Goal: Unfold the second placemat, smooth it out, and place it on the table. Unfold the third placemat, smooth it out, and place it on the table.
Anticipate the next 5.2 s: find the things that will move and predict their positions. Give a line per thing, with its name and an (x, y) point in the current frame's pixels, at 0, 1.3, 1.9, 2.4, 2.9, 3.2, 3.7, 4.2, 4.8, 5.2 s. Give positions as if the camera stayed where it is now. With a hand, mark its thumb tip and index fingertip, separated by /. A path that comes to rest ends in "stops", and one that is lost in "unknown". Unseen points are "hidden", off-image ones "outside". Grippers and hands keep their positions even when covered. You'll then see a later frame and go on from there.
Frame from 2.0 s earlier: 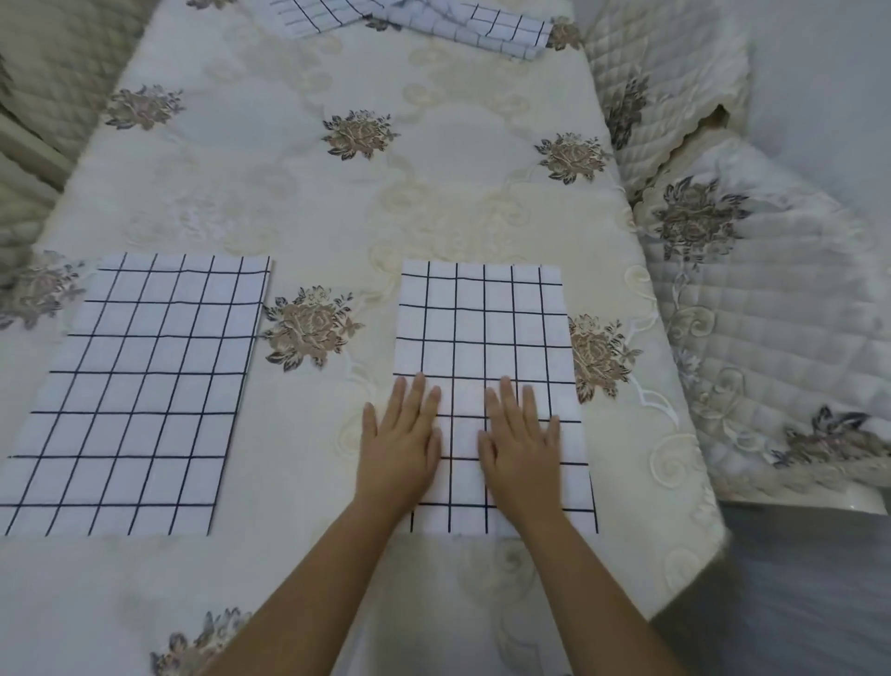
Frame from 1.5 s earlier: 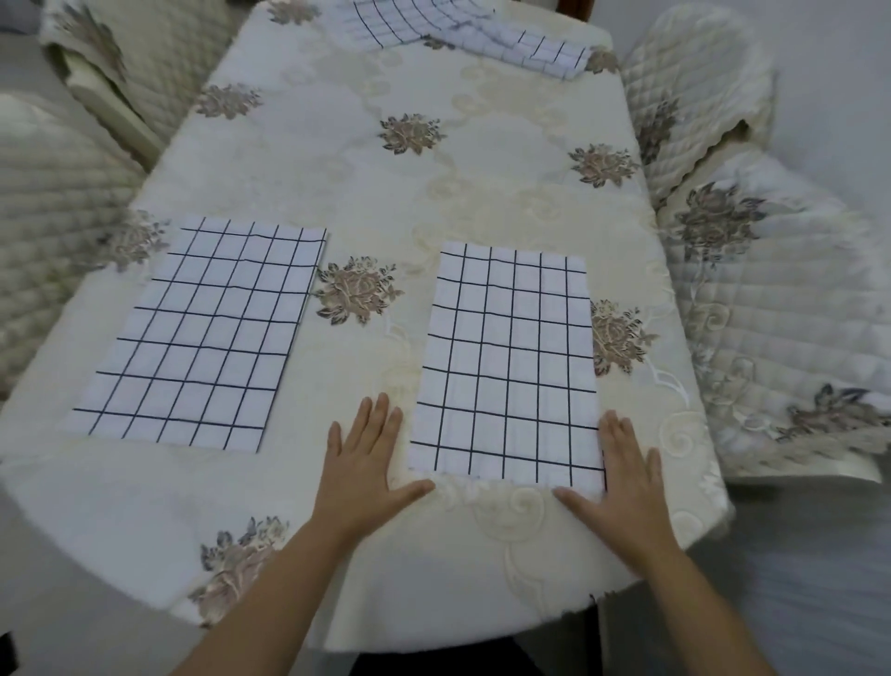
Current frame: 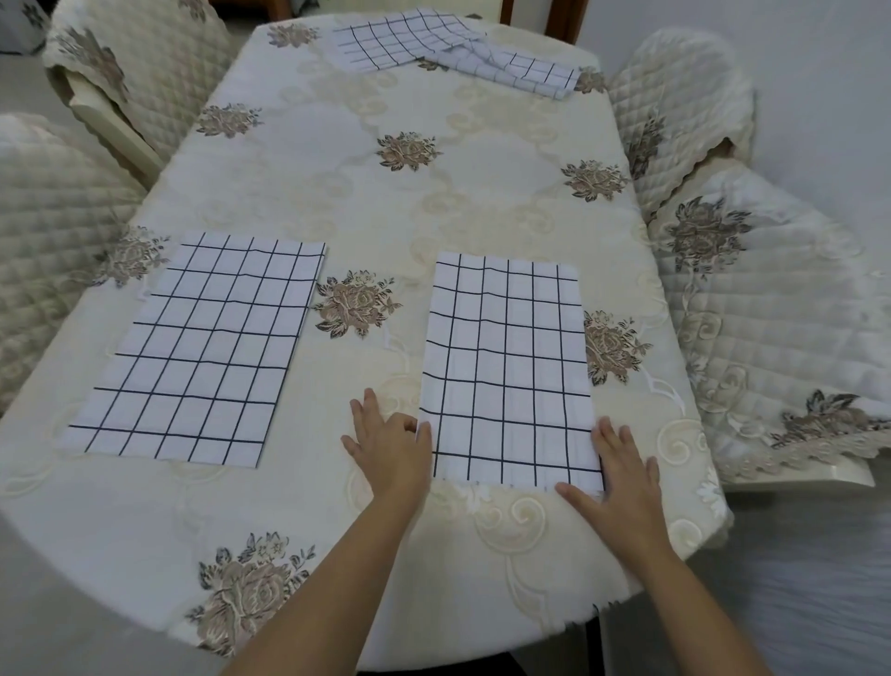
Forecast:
white grid placemat: (213, 342) (213, 342) (210, 337) (219, 340) (228, 336) stops
left hand: (421, 418)/(418, 429) (165, 404)/(152, 383) (146, 424)/(124, 367) (146, 450)/(130, 369) (157, 443)/(143, 363) (158, 444)/(145, 367) (160, 442)/(146, 367) (136, 428)/(116, 380) outside outside
right hand: (561, 481)/(596, 418) (292, 420)/(312, 419) (250, 404)/(249, 416) (279, 399)/(272, 416) (290, 395)/(284, 408) (295, 394)/(303, 403) (289, 399)/(289, 408) (299, 420)/(299, 423) (92, 485)/(61, 496) outside

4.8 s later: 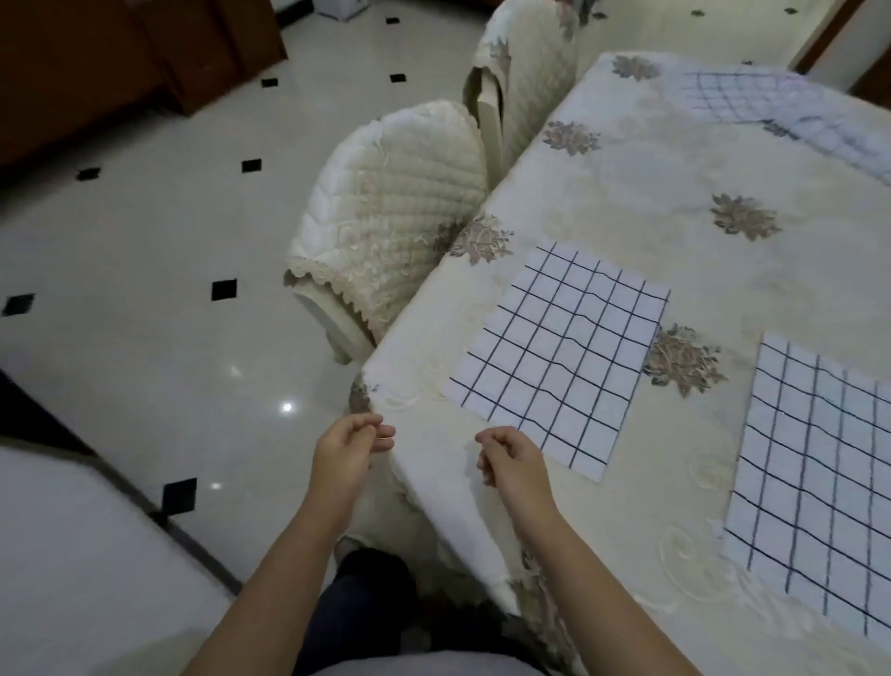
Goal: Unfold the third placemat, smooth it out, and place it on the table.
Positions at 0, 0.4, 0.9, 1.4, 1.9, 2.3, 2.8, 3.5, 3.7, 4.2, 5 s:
left hand: (363, 426)/(382, 419) (193, 356)/(210, 346) (61, 279)/(74, 266) (117, 111)/(128, 103) (230, 36)/(239, 28) outside outside outside outside outside outside
right hand: (483, 441)/(469, 441) (244, 350)/(224, 353) (129, 223)/(101, 220) (176, 83)/(157, 74) (279, 31)/(267, 21) outside outside outside outside outside outside

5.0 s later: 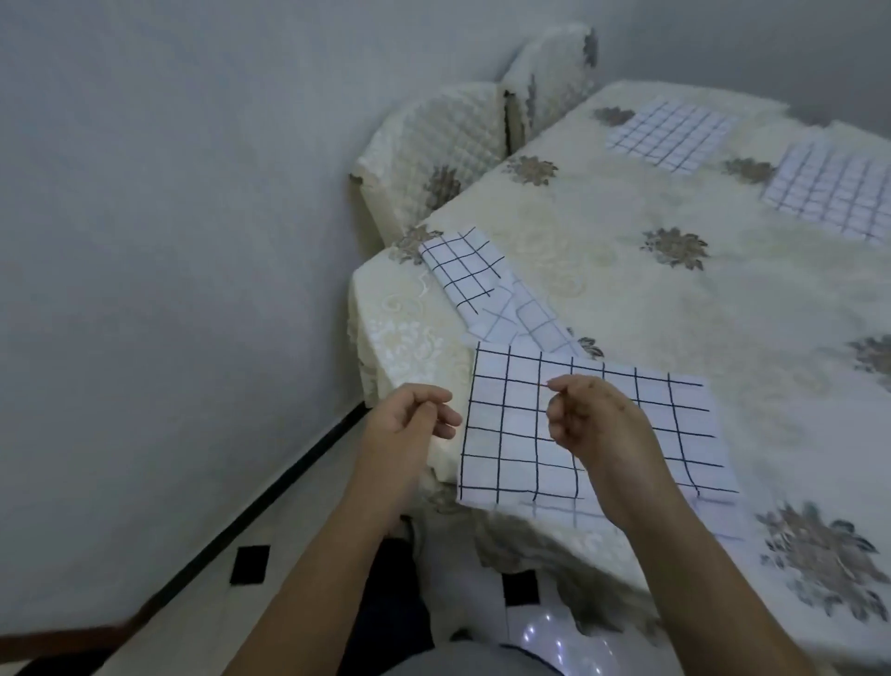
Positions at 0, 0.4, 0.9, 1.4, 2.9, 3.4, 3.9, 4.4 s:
white grid placemat: (592, 439) (592, 439) (592, 439) (571, 428) (572, 446) (573, 434) (598, 420) (684, 390)
left hand: (431, 398)/(457, 396) (503, 343)/(518, 349) (564, 413)/(574, 409) (566, 475)/(576, 466) (550, 366)/(544, 358) (556, 351)/(551, 353) (577, 340)/(572, 343) (651, 309)/(656, 320)
right hand: (567, 385)/(548, 384) (612, 403)/(596, 393) (617, 513)/(608, 511) (591, 465)/(583, 478) (615, 511)/(621, 526) (611, 479)/(609, 496) (622, 472)/(631, 474) (765, 424)/(771, 423)

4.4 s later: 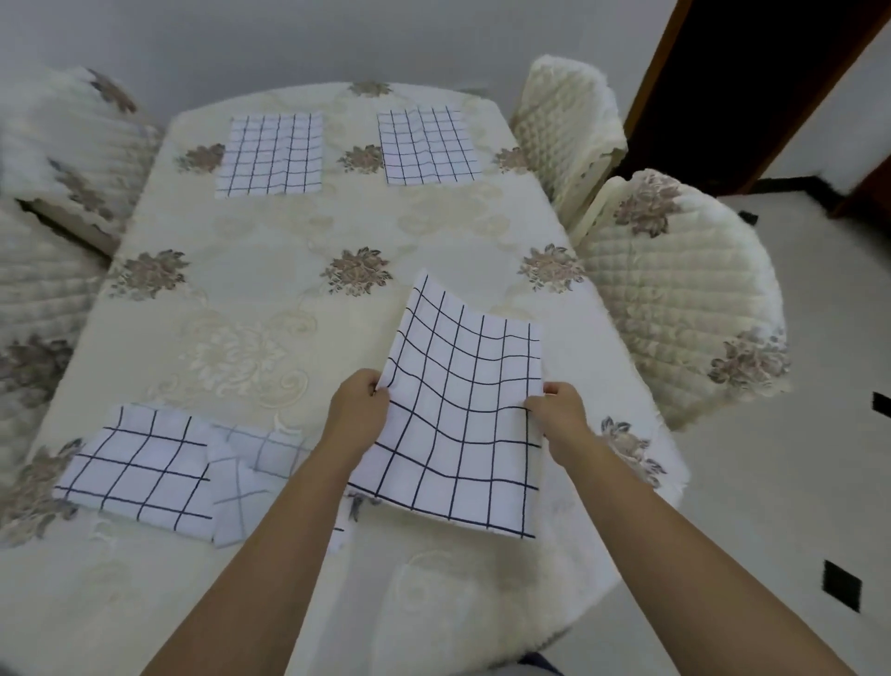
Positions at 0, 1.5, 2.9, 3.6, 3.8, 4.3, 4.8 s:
white grid placemat: (457, 411) (476, 365) (495, 333) (498, 332) (496, 335) stops
left hand: (378, 385)/(390, 390) (492, 287)/(506, 295) (443, 382)/(444, 390) (428, 375)/(431, 384) (426, 391)/(421, 395) (419, 386)/(422, 407) (422, 389)/(421, 408)
right hand: (524, 405)/(526, 394) (522, 293)/(513, 287) (561, 335)/(581, 342) (567, 346)/(581, 350) (570, 365)/(583, 363) (572, 367)/(582, 367) (571, 370)/(574, 370)

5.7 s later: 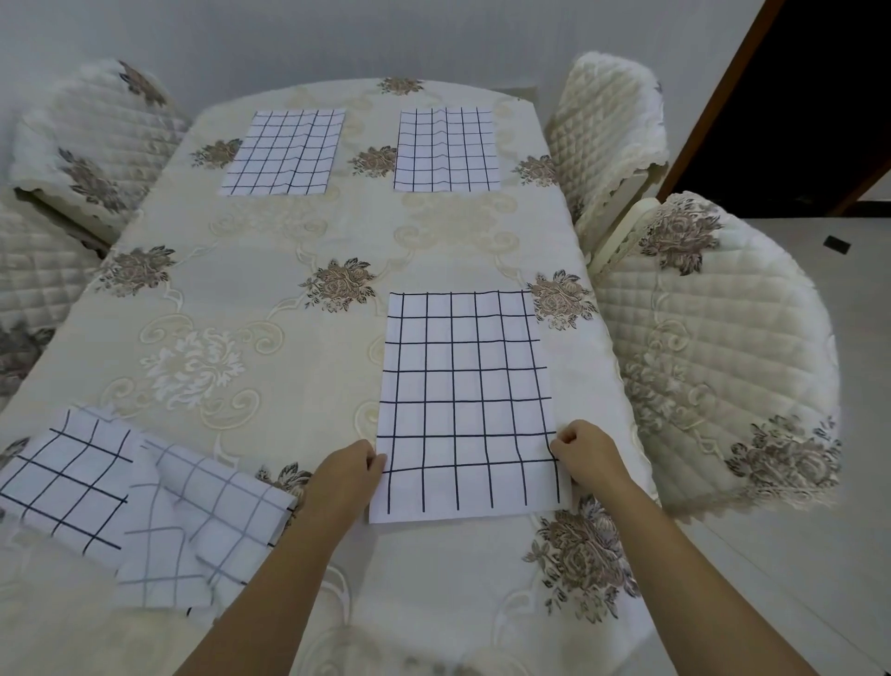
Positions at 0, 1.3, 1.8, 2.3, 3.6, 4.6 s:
left hand: (378, 448)/(367, 468) (412, 455)/(398, 432) (400, 442)/(387, 407) (398, 414)/(384, 387) (414, 325)/(409, 308) (397, 328)/(379, 310)
right hand: (557, 443)/(562, 449) (450, 472)/(462, 432) (502, 423)/(523, 387) (499, 402)/(508, 370) (477, 322)/(480, 307) (498, 318)/(516, 295)

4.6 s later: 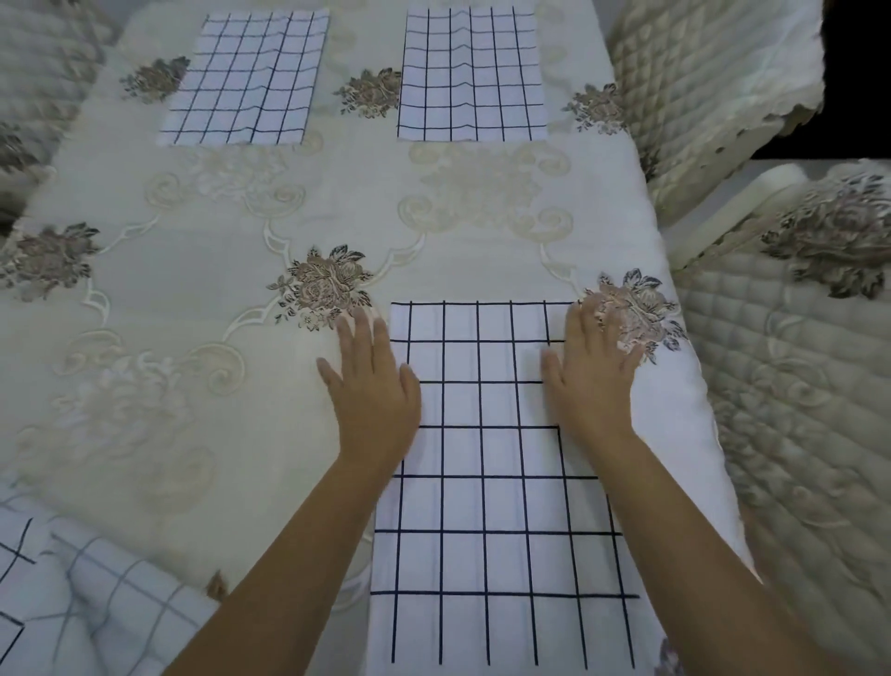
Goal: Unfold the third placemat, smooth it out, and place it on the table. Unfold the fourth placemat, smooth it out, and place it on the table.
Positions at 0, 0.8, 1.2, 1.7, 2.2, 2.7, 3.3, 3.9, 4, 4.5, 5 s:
white grid placemat: (77, 592) (77, 592) (77, 592) (77, 592) (77, 592) (91, 605) (75, 575) (114, 547) (108, 537) (146, 543) (122, 561)
left hand: (402, 367)/(378, 331) (406, 546)/(397, 487) (413, 629)/(415, 567) (312, 668)/(339, 609) outside outside/(31, 617) outside outside outside outside outside
right hand: (546, 347)/(571, 309) (549, 509)/(565, 454) (565, 609)/(576, 546) (464, 613)/(468, 556) outside/(140, 631) outside/(74, 619) outside outside outside (192, 533)/(233, 532) outside

